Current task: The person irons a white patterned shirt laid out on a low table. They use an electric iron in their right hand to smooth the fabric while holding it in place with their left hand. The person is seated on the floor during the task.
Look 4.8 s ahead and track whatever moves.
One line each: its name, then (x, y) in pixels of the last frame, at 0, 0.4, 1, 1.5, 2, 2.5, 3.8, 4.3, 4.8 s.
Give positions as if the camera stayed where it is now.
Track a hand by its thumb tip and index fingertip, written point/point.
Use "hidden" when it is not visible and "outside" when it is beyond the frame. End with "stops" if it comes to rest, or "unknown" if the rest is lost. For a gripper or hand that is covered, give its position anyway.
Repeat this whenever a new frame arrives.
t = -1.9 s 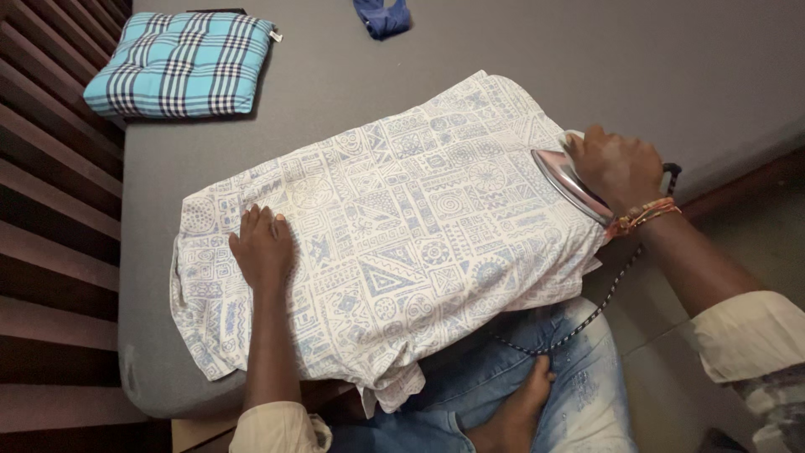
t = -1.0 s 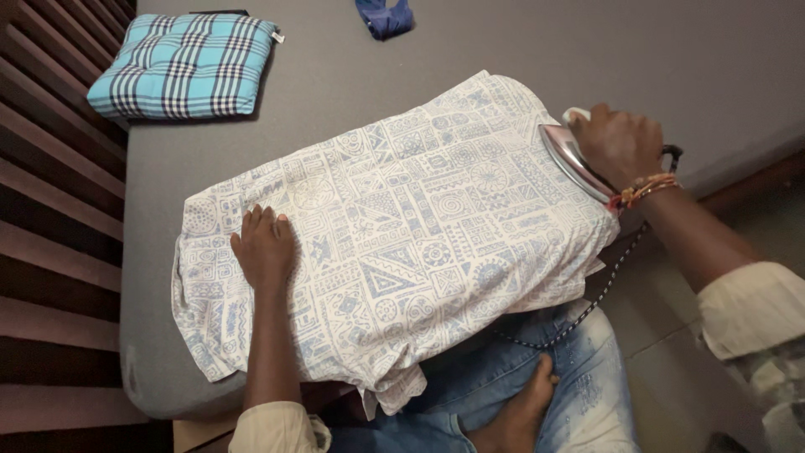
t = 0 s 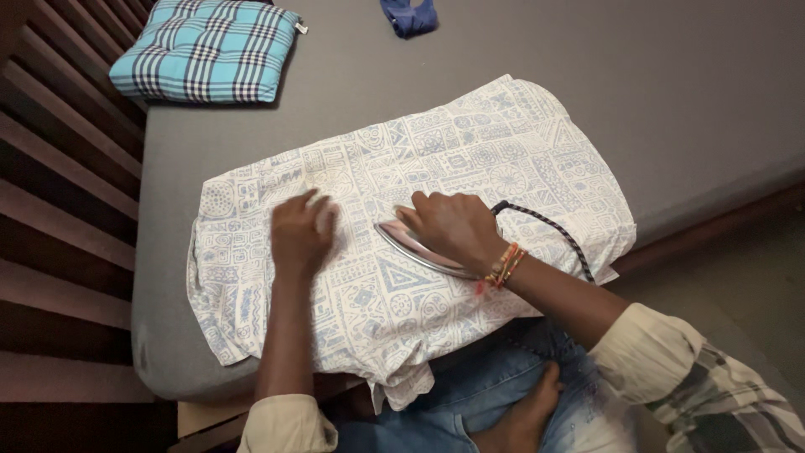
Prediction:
electric iron with chrome base: (434, 242) (431, 215) (455, 200) (486, 171) (526, 160) (529, 158) (549, 126) (554, 129) (588, 135)
left hand: (334, 210)/(327, 199) (367, 228)/(348, 199) (360, 218)/(336, 193) stops
right hand: (399, 217)/(425, 216) (397, 182)/(423, 188) (424, 169)/(451, 174) (463, 131)/(487, 142) (506, 118)/(530, 128) (514, 116)/(538, 131) (543, 81)/(564, 96) (547, 85)/(568, 98) (585, 89)/(607, 106)

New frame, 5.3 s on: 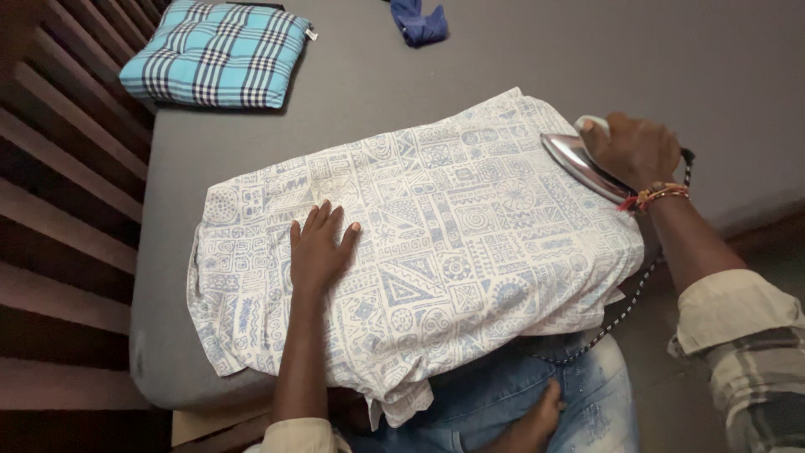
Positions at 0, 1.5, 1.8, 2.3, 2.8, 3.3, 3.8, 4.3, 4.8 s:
electric iron with chrome base: (595, 165) (393, 291) (370, 304) (362, 292) stops
white shirt with blue pattern: (404, 242) (404, 242) (404, 242) (404, 242) (404, 242) (404, 242) (384, 242) (385, 240) (390, 245)
left hand: (356, 227)/(339, 208) (300, 206)/(295, 199) (278, 207)/(280, 199) (273, 209)/(278, 202) (290, 208)/(290, 207) stops
right hand: (585, 123)/(614, 139) (358, 284)/(385, 274) (330, 297)/(359, 286) (317, 266)/(349, 260) (508, 256)/(515, 251) (505, 398)/(510, 379) (573, 251)/(580, 232) (618, 182)/(628, 185) (543, 143)/(546, 139)

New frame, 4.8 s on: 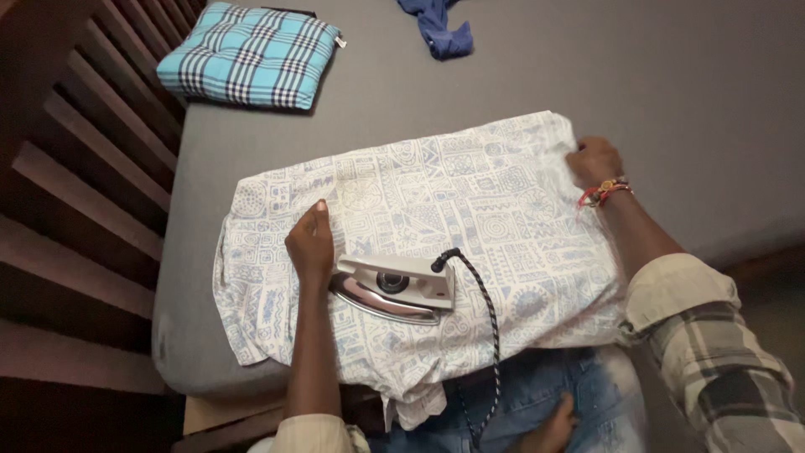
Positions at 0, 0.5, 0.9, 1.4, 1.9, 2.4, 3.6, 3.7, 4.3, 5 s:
electric iron with chrome base: (394, 288) (394, 288) (394, 288) (374, 282) (354, 255) (355, 237) (402, 200) (410, 202) (433, 185) (472, 173)
left hand: (322, 203)/(319, 204) (324, 205)/(322, 206) (318, 205)/(318, 204) (257, 217)/(275, 201) (274, 206)/(296, 195) (311, 206)/(310, 200) (332, 214)/(309, 195) stops
right hand: (571, 156)/(575, 152) (534, 139)/(549, 122) (399, 266)/(392, 248) (363, 264)/(332, 247) (338, 231)/(314, 215) (332, 216)/(326, 189) (394, 184)/(382, 152) (403, 187)/(391, 153) (421, 163)/(420, 136) (471, 153)/(464, 123)

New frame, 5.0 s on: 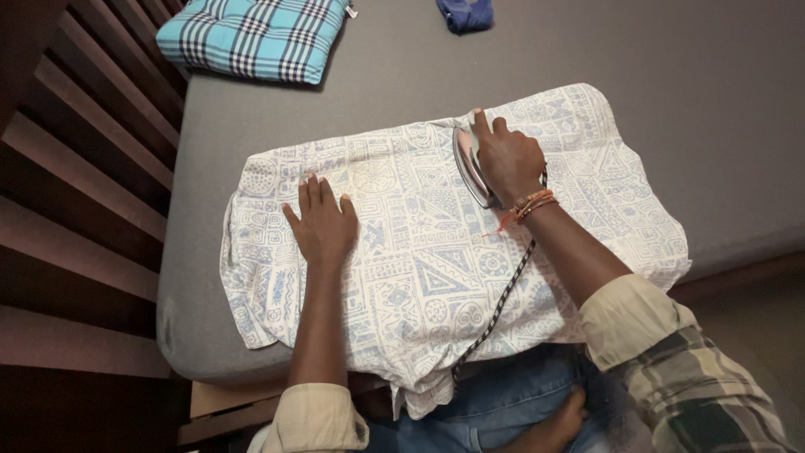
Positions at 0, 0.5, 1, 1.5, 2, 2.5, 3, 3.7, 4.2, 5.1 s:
electric iron with chrome base: (485, 161) (495, 145) (519, 138) (560, 134) (590, 127) (607, 128) (621, 139) (624, 159) (628, 154) (609, 175)
right hand: (487, 140)/(480, 109) (490, 123)/(491, 95) (519, 119)/(521, 91) (560, 109)/(568, 85) (588, 101)/(601, 78) (616, 107)/(618, 78) (628, 117)/(626, 92) (632, 137)/(623, 116) (636, 120)/(639, 113) (596, 147)/(612, 155)

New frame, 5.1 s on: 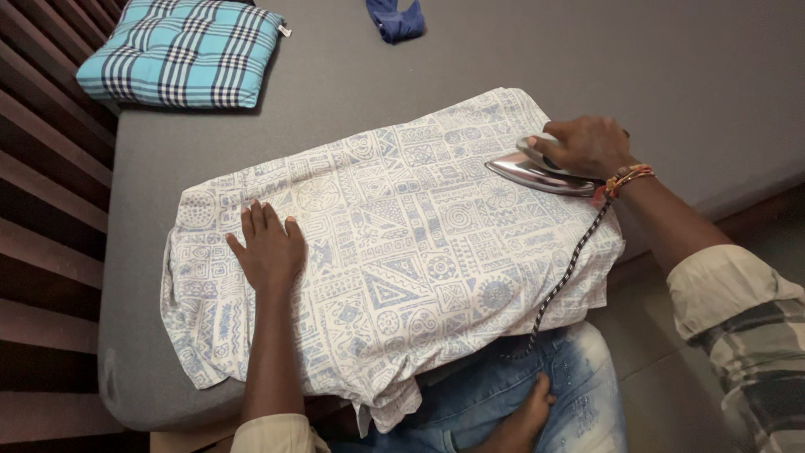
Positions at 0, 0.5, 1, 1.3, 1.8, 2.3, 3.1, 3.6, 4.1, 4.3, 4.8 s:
electric iron with chrome base: (547, 169) (543, 180) (538, 188) (534, 198) (524, 211) (498, 225) (437, 180) (443, 194) (458, 230) (462, 244) (474, 276)
right hand: (530, 143)/(548, 149) (524, 159)/(547, 163) (518, 172)/(537, 168) (512, 190)/(528, 167) (500, 207)/(512, 182) (468, 218)/(489, 197) (403, 158)/(439, 163) (410, 182)/(449, 184) (427, 227)/(466, 216) (436, 240)/(473, 227) (456, 288)/(485, 264)

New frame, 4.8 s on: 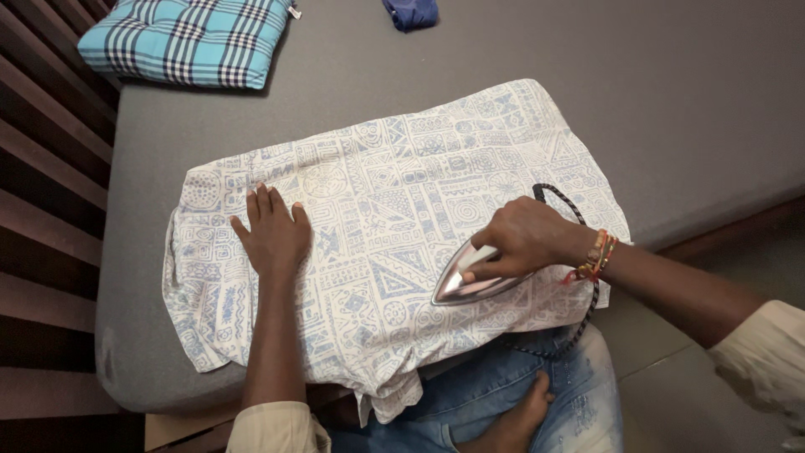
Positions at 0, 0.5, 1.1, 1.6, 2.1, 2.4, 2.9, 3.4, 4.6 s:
electric iron with chrome base: (487, 269) (480, 266) (490, 191) (532, 167) (559, 141) (562, 135) (564, 127) (552, 142) (488, 198)
right hand: (469, 280)/(498, 258) (459, 263)/(492, 249) (463, 159)/(499, 175) (513, 126)/(546, 146) (546, 99)/(577, 122) (551, 93)/(581, 114) (560, 81)/(587, 103) (544, 100)/(561, 119) (466, 175)/(483, 177)

